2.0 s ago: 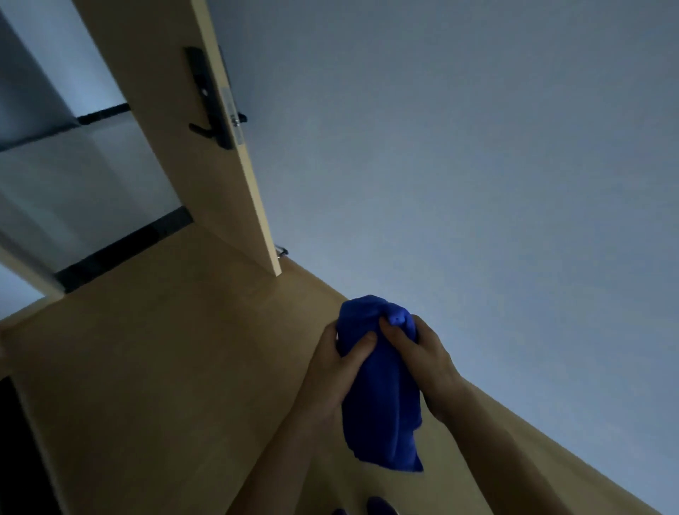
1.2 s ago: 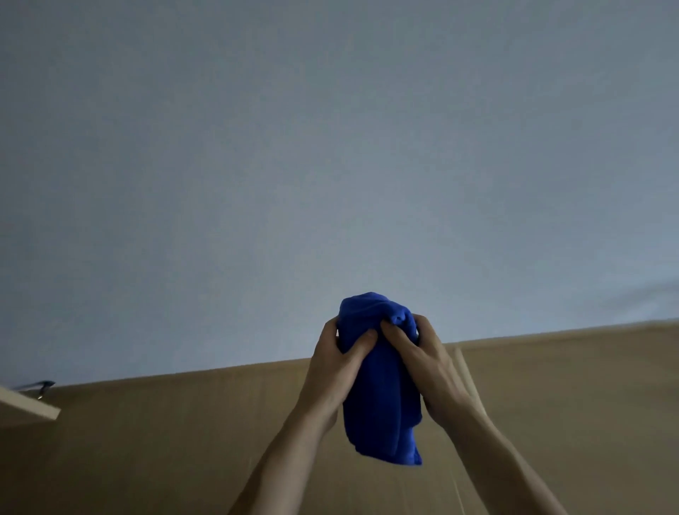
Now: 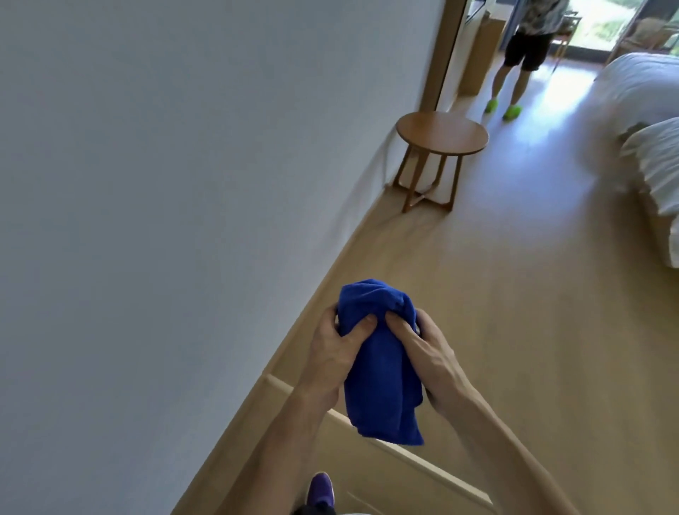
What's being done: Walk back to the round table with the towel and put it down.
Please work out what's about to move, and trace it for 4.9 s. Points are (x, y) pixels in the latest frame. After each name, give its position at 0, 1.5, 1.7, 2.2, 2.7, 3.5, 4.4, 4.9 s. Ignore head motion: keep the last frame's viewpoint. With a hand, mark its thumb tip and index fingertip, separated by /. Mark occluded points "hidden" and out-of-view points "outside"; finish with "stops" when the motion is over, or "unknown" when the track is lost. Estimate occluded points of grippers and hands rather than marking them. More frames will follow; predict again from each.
blue towel: (380, 362) (516, 210) (511, 189) (506, 156) (541, 136) (545, 110) (555, 90) (541, 85)
left hand: (375, 314)/(361, 304) (530, 179)/(499, 186) (522, 162)/(495, 169) (516, 132)/(493, 141) (552, 116)/(526, 122) (552, 91)/(536, 100) (555, 77)/(543, 83) (538, 73)/(528, 78)
right hand: (390, 311)/(386, 310) (528, 184)/(521, 191) (523, 163)/(516, 172) (517, 135)/(510, 143) (551, 114)/(544, 122) (552, 96)/(547, 101) (556, 78)/(551, 83) (539, 75)/(536, 79)

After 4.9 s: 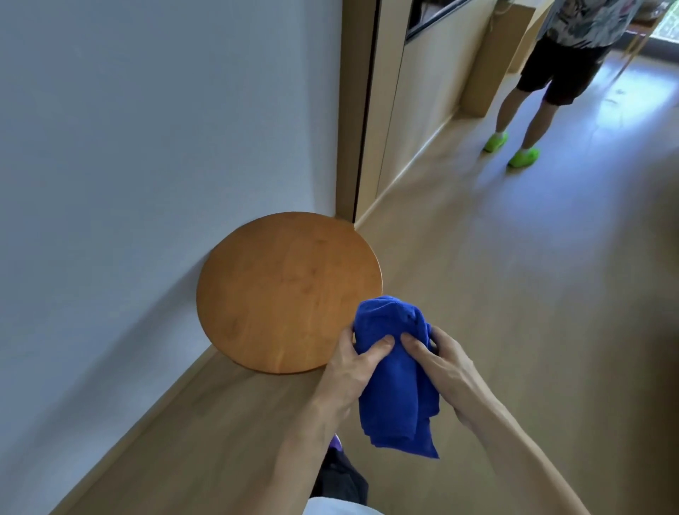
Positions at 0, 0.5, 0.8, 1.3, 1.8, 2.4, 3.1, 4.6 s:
blue towel: (396, 377) (342, 296) (347, 273) (366, 269) (348, 300) (332, 304) (333, 302) (328, 300)
left hand: (395, 334)/(379, 321) (330, 264)/(320, 263) (328, 249)/(315, 252) (345, 245)/(333, 258) (330, 283)/(320, 292) (314, 305)/(294, 317) (309, 297)/(294, 296) (309, 302)/(299, 309)
right hand: (404, 331)/(401, 330) (341, 263)/(346, 271) (337, 246)/(343, 253) (350, 250)/(350, 255) (340, 284)/(339, 292) (332, 289)/(335, 284) (319, 279)/(313, 276) (326, 285)/(318, 266)

